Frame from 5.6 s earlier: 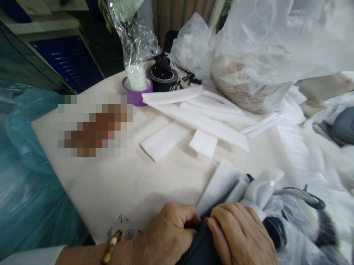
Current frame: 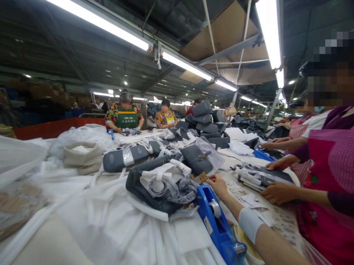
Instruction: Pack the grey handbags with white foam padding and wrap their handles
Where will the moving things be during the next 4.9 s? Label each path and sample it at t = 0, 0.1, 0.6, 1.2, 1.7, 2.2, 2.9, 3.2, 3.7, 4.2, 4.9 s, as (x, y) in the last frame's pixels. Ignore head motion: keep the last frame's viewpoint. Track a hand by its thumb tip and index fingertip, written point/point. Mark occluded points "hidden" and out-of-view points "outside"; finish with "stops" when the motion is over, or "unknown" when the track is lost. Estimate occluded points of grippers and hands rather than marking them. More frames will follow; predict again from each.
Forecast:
brown hang tag with string: (202, 177) (202, 178) (221, 170) (177, 211) outside outside outside outside outside outside outside
right hand: (207, 177)/(208, 177) (207, 176)/(208, 176) (217, 155)/(216, 155) (180, 174)/(180, 169) outside outside outside outside outside outside outside

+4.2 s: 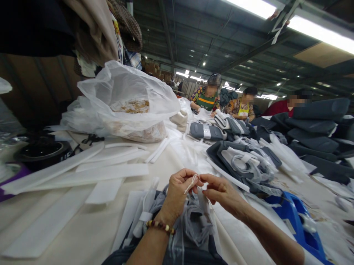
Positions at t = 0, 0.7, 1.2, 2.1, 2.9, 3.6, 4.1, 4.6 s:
grey handbag with wrapped straps: (174, 240) (174, 240) (174, 240) (170, 231) stops
brown hang tag with string: (204, 204) (209, 206) (207, 207) (206, 196) (206, 193) (195, 185) (198, 172) (192, 175)
left hand: (199, 177)/(197, 179) (197, 176)/(196, 177) (192, 172)/(191, 174) (181, 187)/(185, 190) (185, 189)/(188, 196) (187, 178)/(187, 184) (192, 179)/(189, 169) (195, 183)/(193, 165)
right hand: (205, 192)/(195, 185) (203, 195)/(204, 197) (196, 191)/(194, 200) (191, 182)/(188, 187) (196, 186)/(191, 183) (201, 186)/(192, 180) (202, 178)/(197, 168) (197, 178)/(192, 170)

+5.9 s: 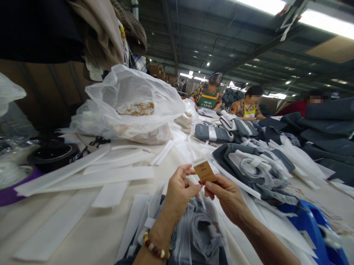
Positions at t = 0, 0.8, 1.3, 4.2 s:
grey handbag with wrapped straps: (177, 241) (177, 241) hidden (214, 122)
brown hang tag with string: (205, 172) (190, 196) (192, 204) hidden
left hand: (199, 186)/(195, 171) (187, 174)/(186, 171) (182, 172)/(181, 170) (221, 134)/(216, 137)
right hand: (205, 183)/(203, 185) (230, 248)/(229, 214) unknown

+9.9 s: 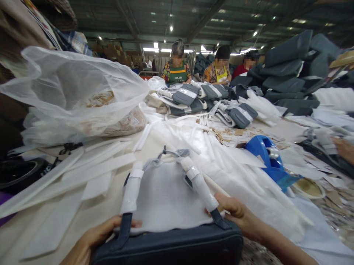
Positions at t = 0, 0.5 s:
right hand: (216, 215)/(214, 223) (219, 259)/(208, 228)

